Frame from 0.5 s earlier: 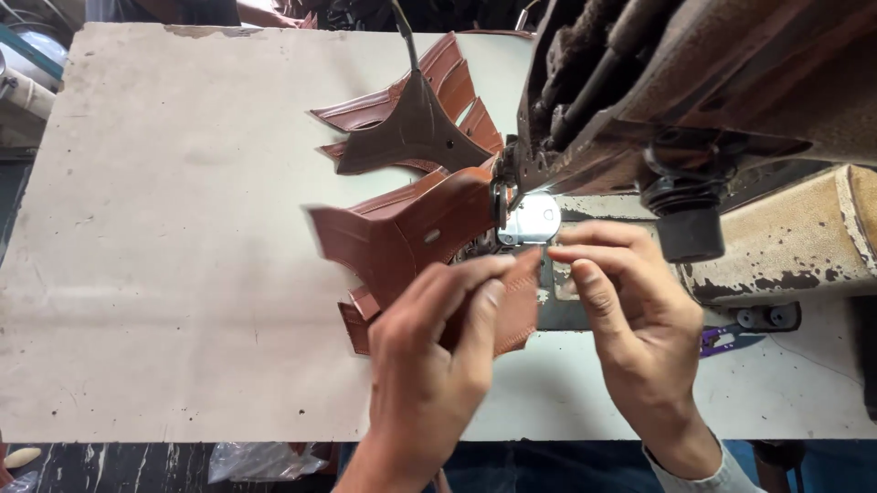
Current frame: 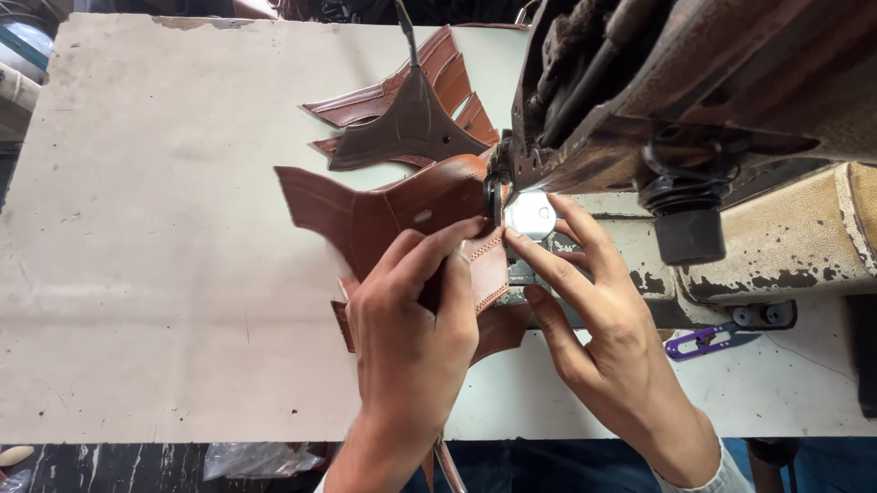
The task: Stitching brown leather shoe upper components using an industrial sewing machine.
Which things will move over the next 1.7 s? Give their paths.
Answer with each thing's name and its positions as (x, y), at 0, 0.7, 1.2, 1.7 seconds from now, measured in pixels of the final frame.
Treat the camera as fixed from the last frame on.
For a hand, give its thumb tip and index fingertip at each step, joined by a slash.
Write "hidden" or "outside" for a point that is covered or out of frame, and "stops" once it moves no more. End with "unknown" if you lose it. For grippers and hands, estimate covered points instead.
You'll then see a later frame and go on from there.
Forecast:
brown leather shoe upper piece: (477, 271) (436, 166) (429, 202) (429, 202)
brown leather shoe upper piece: (493, 333) (474, 341) (533, 304) (489, 280)
left hand: (456, 250)/(470, 225) (464, 208)/(462, 169) (526, 306)/(529, 264) (465, 265)/(478, 235)
right hand: (536, 297)/(513, 235) (503, 353)/(513, 297) (582, 282)/(569, 252) (538, 294)/(512, 234)

